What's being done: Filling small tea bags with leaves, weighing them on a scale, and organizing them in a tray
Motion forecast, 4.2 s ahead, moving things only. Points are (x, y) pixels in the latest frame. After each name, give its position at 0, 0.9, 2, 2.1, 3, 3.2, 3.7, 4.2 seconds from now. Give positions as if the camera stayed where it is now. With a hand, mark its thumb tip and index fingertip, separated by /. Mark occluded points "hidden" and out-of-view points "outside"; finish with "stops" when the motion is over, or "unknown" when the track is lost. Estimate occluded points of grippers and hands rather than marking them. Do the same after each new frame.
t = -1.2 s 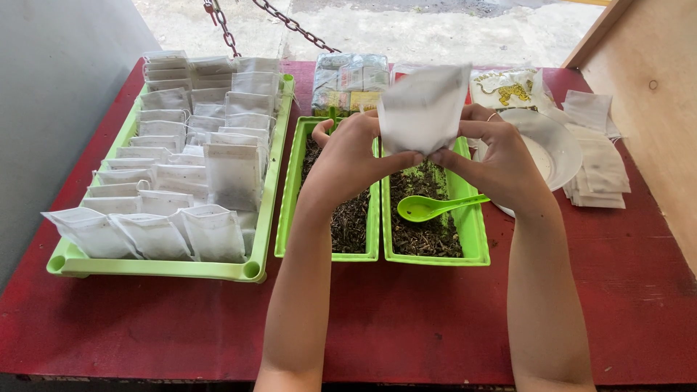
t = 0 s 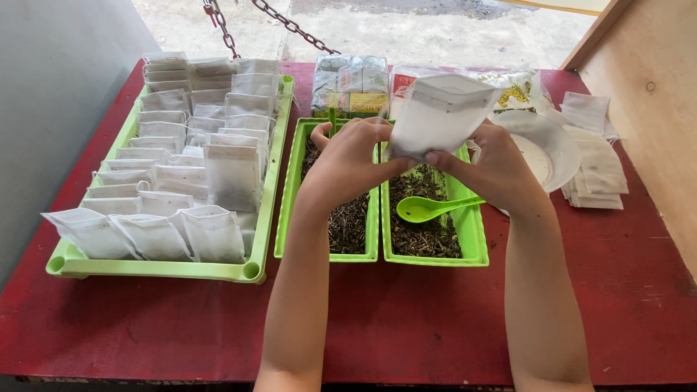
white drawstring tea bag: (438, 118) (425, 129) (439, 150) (439, 155) (427, 155) (423, 159) (422, 166) (417, 165)
left hand: (410, 166)/(403, 155) (406, 151)/(400, 148) (432, 161)/(410, 127) (438, 152)/(415, 127) (409, 144)/(394, 130) (417, 145)/(417, 133) (414, 151)/(414, 145) (406, 146)/(409, 141)
right hand: (427, 157)/(427, 142) (421, 169)/(421, 150) (431, 147)/(444, 137) (427, 150)/(440, 139) (432, 142)/(439, 130) (426, 149)/(435, 138) (428, 149)/(443, 137) (433, 152)/(439, 137)

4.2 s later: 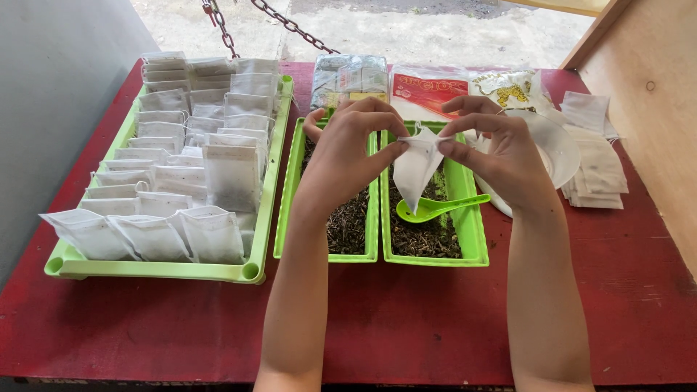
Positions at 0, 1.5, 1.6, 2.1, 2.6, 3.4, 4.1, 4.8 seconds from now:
white drawstring tea bag: (417, 166) (402, 163) (402, 164) (401, 161) (400, 160) (384, 168) (400, 165) (375, 144)
green plastic soup spoon: (436, 207) (433, 208) (432, 207) (424, 198) (415, 186) (454, 175) (457, 132) (445, 172)
left hand: (406, 146)/(409, 141) (378, 184)/(368, 156) (380, 185)/(368, 154) (378, 183)/(367, 156) (377, 182)/(367, 160) (345, 188)/(344, 182) (387, 202)/(361, 192) (365, 175)/(341, 178)
right hand: (433, 152)/(439, 137) (455, 205)/(458, 202) (451, 205)/(463, 204) (447, 146)/(453, 146) (436, 166)/(432, 166) (474, 145)/(479, 155) (489, 118)/(487, 119) (459, 146)/(468, 141)

